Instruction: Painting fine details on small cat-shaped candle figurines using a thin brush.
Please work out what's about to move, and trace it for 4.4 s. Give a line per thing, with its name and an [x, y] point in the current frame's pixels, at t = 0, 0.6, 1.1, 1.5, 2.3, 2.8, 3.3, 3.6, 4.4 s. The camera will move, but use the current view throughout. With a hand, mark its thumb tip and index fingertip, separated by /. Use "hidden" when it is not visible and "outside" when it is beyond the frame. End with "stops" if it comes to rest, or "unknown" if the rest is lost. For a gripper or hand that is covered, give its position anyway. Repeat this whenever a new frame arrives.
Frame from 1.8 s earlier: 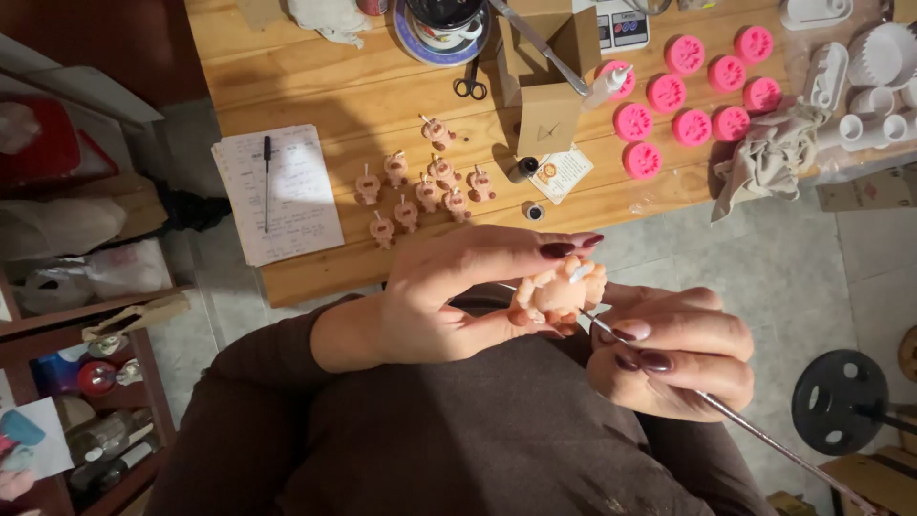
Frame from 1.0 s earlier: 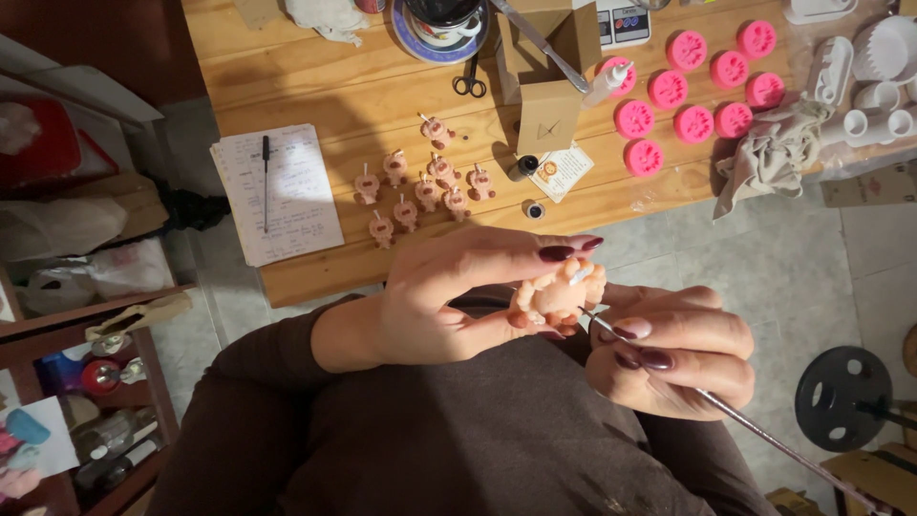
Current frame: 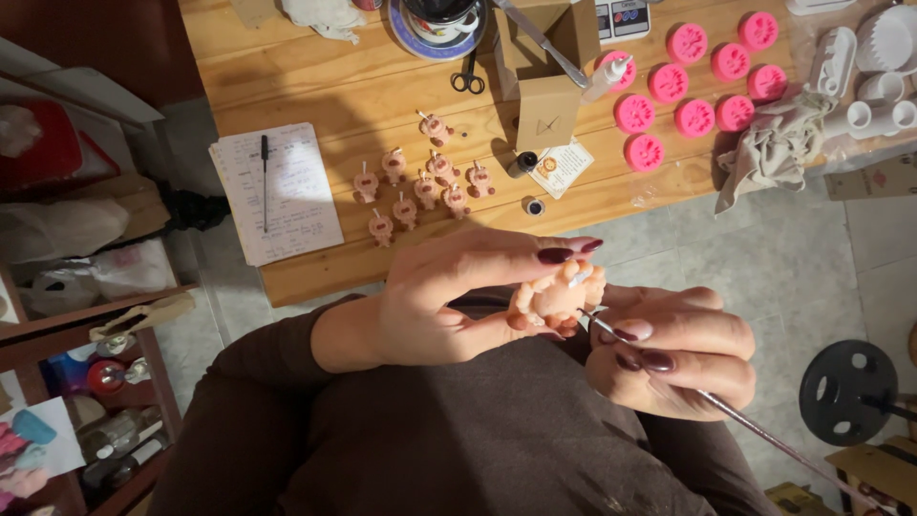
thin dark-handled paintbrush: [731, 411] [752, 413] [800, 332] [778, 295] [751, 280] stops
left hand: [553, 334]/[544, 263] [546, 331]/[542, 257] [546, 333]/[549, 245] [542, 329]/[563, 248] [535, 331]/[555, 252] stops
right hand: [598, 335]/[662, 354] [649, 357]/[691, 353] [714, 302]/[761, 303] [673, 301]/[714, 286] [644, 292]/[680, 282] [644, 294]/[681, 281] [644, 303]/[679, 283] [645, 297]/[685, 284] [646, 305]/[682, 289]

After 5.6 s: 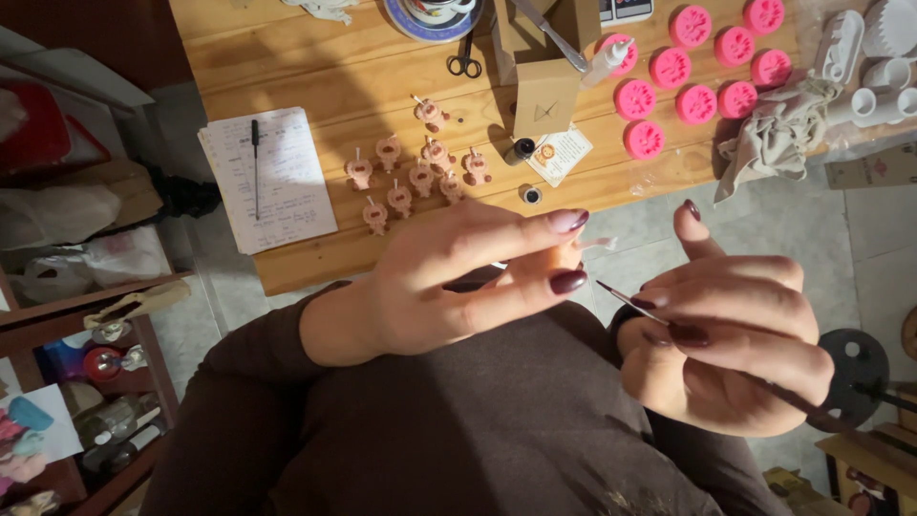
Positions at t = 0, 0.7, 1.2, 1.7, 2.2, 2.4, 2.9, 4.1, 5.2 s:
thin dark-handled paintbrush: [759, 384] [748, 376] [747, 378] [749, 380] [748, 381] [751, 382] [753, 383] [816, 389] [768, 349]
left hand: [556, 301]/[567, 237] [566, 292]/[570, 253] [568, 291]/[570, 238] [565, 291]/[574, 255] [563, 291]/[572, 241] [564, 291]/[574, 251] [570, 289]/[577, 248] [549, 307]/[543, 234] [544, 316]/[540, 230]
right hand: [644, 322]/[705, 328] [622, 309]/[674, 314] [619, 307]/[674, 317] [616, 307]/[671, 317] [616, 308]/[675, 316] [621, 305]/[678, 319] [621, 307]/[676, 316] [765, 347]/[817, 347] [665, 315]/[707, 308]

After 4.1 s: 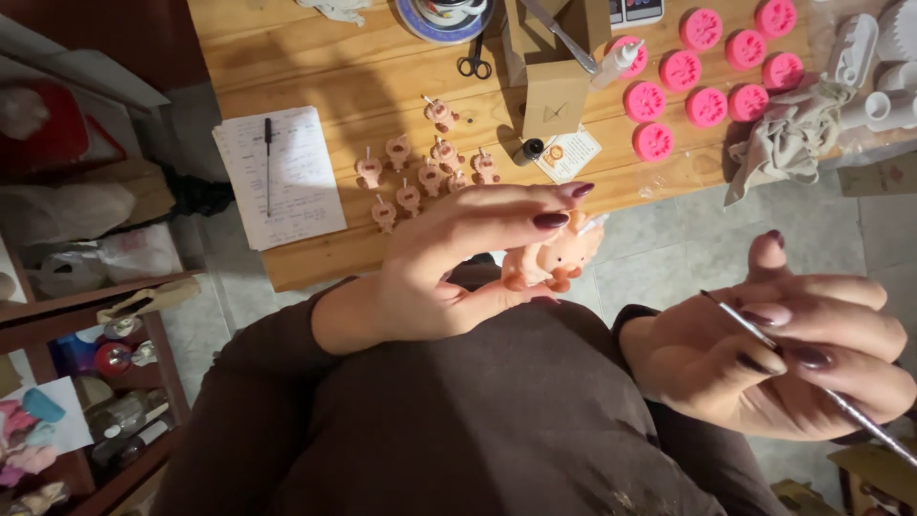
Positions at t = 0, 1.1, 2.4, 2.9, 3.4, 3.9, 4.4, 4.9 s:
thin dark-handled paintbrush: [824, 387] [775, 347] [764, 300] [761, 301] [762, 302] [759, 304] [764, 305] [767, 304]
left hand: [556, 304]/[551, 229] [551, 312]/[548, 224] [548, 316]/[557, 221] [546, 321]/[556, 227] [545, 328]/[553, 227] [542, 329]/[551, 234] [546, 331]/[556, 229] [549, 330]/[559, 228]
right hand: [772, 343]/[826, 345] [672, 312]/[715, 306] [675, 298]/[713, 278] [671, 298]/[708, 280] [673, 300]/[711, 280] [668, 298]/[707, 283] [673, 298]/[715, 282] [678, 297]/[717, 283]

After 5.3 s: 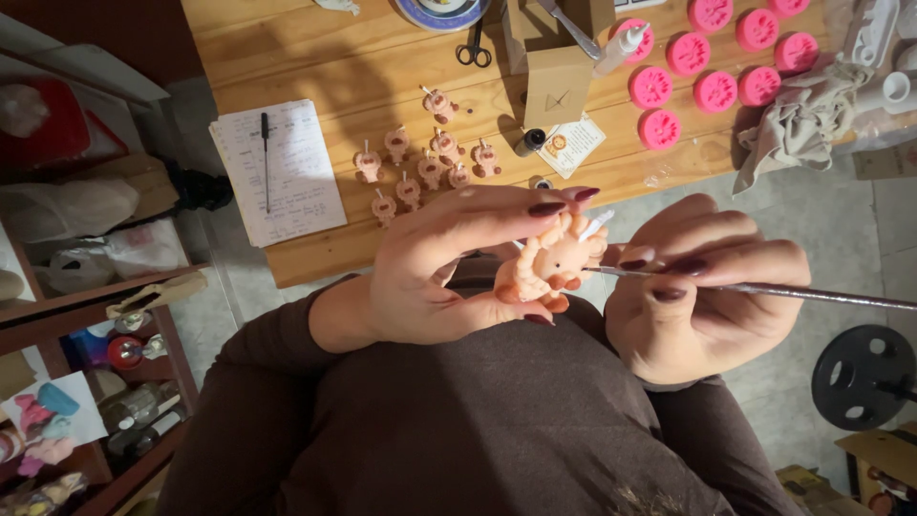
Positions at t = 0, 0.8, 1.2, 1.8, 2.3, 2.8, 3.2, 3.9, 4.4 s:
peach cat-shaped candle figurine: [552, 261] [547, 264] [546, 262] [543, 252] [544, 245] [544, 245] [542, 245] [541, 255] [543, 258]
thin dark-handled paintbrush: [759, 288] [815, 297] [794, 362] [716, 388] [713, 383] [714, 383] [713, 383] [727, 387] [728, 387]
left hand: [540, 320]/[545, 218] [533, 316]/[534, 228] [541, 304]/[535, 230] [541, 276]/[546, 261] [543, 283]/[535, 261] [542, 278]/[535, 261] [541, 274]/[535, 258] [554, 269]/[547, 262] [549, 272]/[544, 269]
right hand: [666, 282]/[706, 267] [753, 279]/[775, 267] [714, 332]/[755, 312] [624, 315]/[656, 318] [616, 313]/[652, 311] [614, 310]/[650, 312] [616, 314]/[653, 313] [631, 317]/[717, 341] [623, 317]/[710, 335]

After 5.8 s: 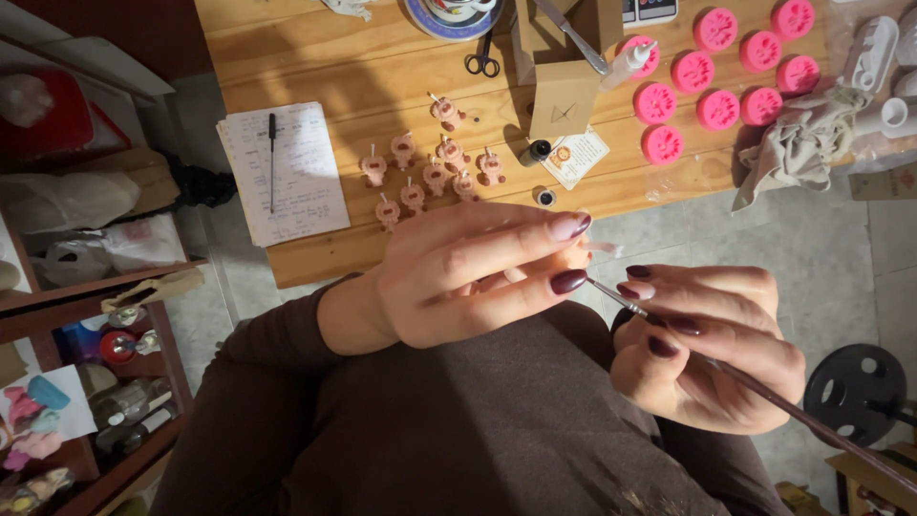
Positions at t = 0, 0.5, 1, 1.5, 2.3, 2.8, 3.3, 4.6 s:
peach cat-shaped candle figurine: [563, 261] [564, 261] [563, 260] [561, 260] [544, 230] [532, 226] [468, 160] [298, 43]
thin dark-handled paintbrush: [748, 383] [748, 383] [748, 384] [746, 384] [798, 395] [794, 371] [776, 340] [606, 181]
left hand: [575, 286]/[574, 268] [566, 277]/[572, 271] [565, 279]/[570, 274] [561, 281]/[569, 273] [538, 269]/[533, 189] [526, 269]/[513, 190] [474, 191]/[456, 137] [311, 63]/[283, 19]
right hand: [660, 319]/[697, 322] [658, 320]/[696, 323] [655, 319]/[692, 319] [652, 321]/[692, 319] [765, 373]/[799, 352] [760, 340]/[796, 330] [740, 308]/[775, 303] [583, 170]/[586, 177]

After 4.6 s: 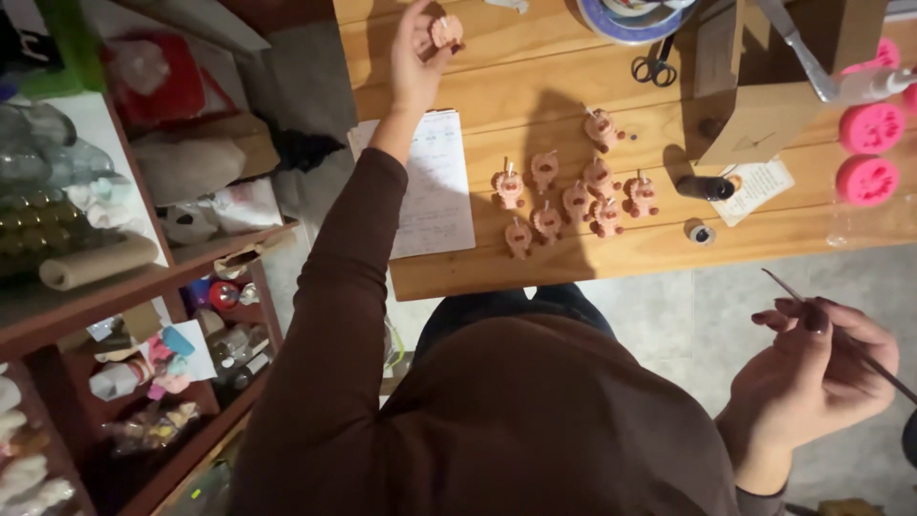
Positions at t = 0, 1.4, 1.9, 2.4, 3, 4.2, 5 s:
peach cat-shaped candle figurine: [446, 32] [455, 36] [499, 53] stops
thin dark-handled paintbrush: [853, 345] [848, 358] [914, 399] [872, 342] outside outside outside
small clear cup of black paint: [699, 232] [699, 232] [699, 232] [683, 225] [810, 309] outside outside
left hand: [450, 46]/outside [456, 50]/[455, 45] [475, 136]/[477, 128] [685, 248]/[690, 217] [814, 326]/[844, 307] outside outside
right hand: [819, 318]/[820, 325] [824, 337]/[827, 334] [878, 342]/[889, 338] [814, 315]/[816, 306] outside outside outside

